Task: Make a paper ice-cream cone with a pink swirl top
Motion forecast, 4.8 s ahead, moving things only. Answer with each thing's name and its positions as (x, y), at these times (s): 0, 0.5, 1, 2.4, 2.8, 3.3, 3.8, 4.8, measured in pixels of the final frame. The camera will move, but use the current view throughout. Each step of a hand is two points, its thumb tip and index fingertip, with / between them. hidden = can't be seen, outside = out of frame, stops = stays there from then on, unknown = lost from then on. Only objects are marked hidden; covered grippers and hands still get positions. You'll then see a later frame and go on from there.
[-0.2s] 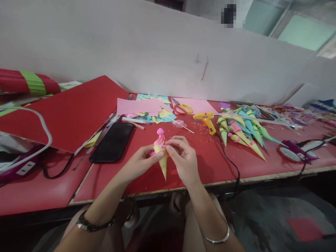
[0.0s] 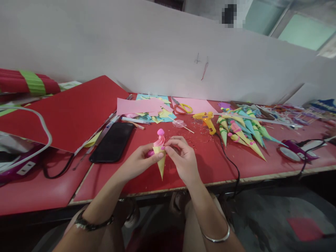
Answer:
yellow paper ice-cream cone with pink swirl top: (160, 153) (159, 154) (149, 151) (160, 150) (163, 152) (162, 153) (162, 155) (154, 160)
left hand: (165, 155)/(167, 156) (164, 156)/(165, 157) (143, 150)/(156, 154) (161, 148)/(165, 151) (163, 148)/(170, 148) (162, 149)/(168, 151) (163, 150)/(168, 150) (158, 154)/(158, 160)
right hand: (166, 147)/(165, 147) (168, 147)/(164, 147) (159, 153)/(156, 148) (178, 141)/(177, 146) (175, 143)/(175, 138) (174, 144)/(174, 143) (168, 146)/(165, 143) (164, 154)/(161, 153)

